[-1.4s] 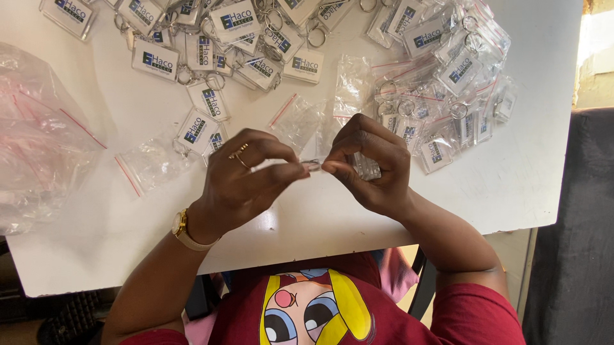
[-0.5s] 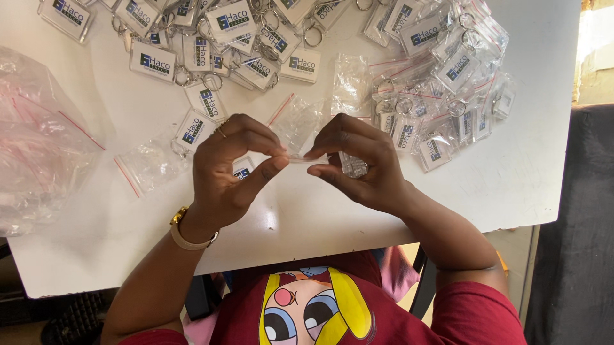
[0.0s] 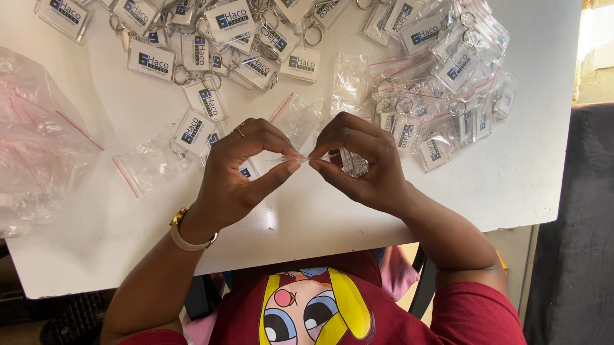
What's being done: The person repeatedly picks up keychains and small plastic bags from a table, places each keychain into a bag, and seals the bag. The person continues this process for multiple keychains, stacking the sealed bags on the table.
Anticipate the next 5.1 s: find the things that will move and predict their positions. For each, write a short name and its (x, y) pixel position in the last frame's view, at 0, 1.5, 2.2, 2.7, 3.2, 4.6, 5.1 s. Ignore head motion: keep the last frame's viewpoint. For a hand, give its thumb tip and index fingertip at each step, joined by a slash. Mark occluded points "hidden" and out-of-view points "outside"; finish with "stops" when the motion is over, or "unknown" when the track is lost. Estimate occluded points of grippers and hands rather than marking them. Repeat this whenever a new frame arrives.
clear zip bag with keychain inside: (303, 156) (312, 156) (413, 118) (469, 97) stops
small clear zip bag with red strip: (295, 117) (295, 117) (295, 117) (296, 116) (294, 165) (293, 129) (298, 123)
stack of acrylic Haco keychains: (353, 163) (358, 173) (467, 104) (557, 82) (363, 147) (347, 169) (354, 158)
left hand: (295, 161)/(296, 161) (301, 167)/(300, 171) (288, 133)/(288, 128) (299, 149)/(301, 131) (274, 150)/(275, 150) (296, 158)/(285, 165) (298, 153)/(291, 167)
right hand: (308, 160)/(313, 158) (316, 166)/(319, 168) (446, 100)/(439, 102) (524, 57)/(535, 57) (328, 159)/(330, 117) (308, 164)/(315, 150) (320, 149)/(320, 151)

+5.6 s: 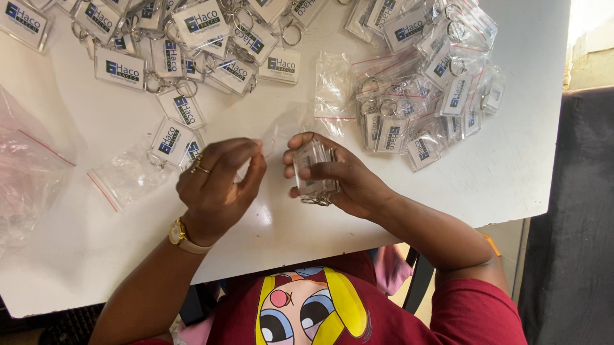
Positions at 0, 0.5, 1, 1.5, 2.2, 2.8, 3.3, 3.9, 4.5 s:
small clear zip bag with red strip: (282, 136) (275, 136) (283, 138) (279, 130) (279, 134) (262, 147) (289, 156) (286, 149) (293, 156)
stack of acrylic Haco keychains: (315, 169) (315, 175) (327, 161) (321, 161) (325, 154) (332, 158) (334, 157) (330, 172) (342, 162)
single acrylic Haco keychain: hidden (281, 182) (297, 175) (286, 162) (272, 143) (266, 153) (283, 164) (290, 164) (290, 161)
left hand: (258, 145)/(261, 149) (265, 147)/(267, 144) (266, 161)/(278, 154) (267, 156)/(271, 151) (262, 145)/(256, 137) (270, 168)/(273, 172) (273, 169)/(276, 172) (283, 164)/(284, 166) (284, 168)/(283, 159)
right hand: (299, 171)/(287, 148) (292, 190)/(286, 169) (304, 177)/(300, 150) (290, 170)/(300, 141) (305, 160)/(302, 130) (307, 167)/(308, 140) (299, 160)/(303, 142) (300, 159)/(297, 164) (309, 153)/(307, 154)

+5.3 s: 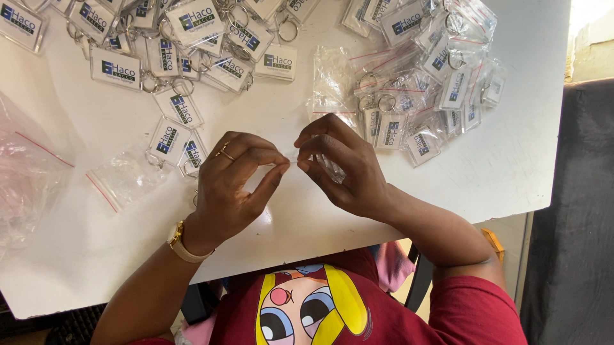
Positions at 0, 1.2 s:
stack of acrylic Haco keychains: (331, 168) (345, 164)
left hand: (283, 160)/(283, 163) (267, 160)/(268, 164)
right hand: (298, 157)/(298, 159) (308, 158)/(313, 158)

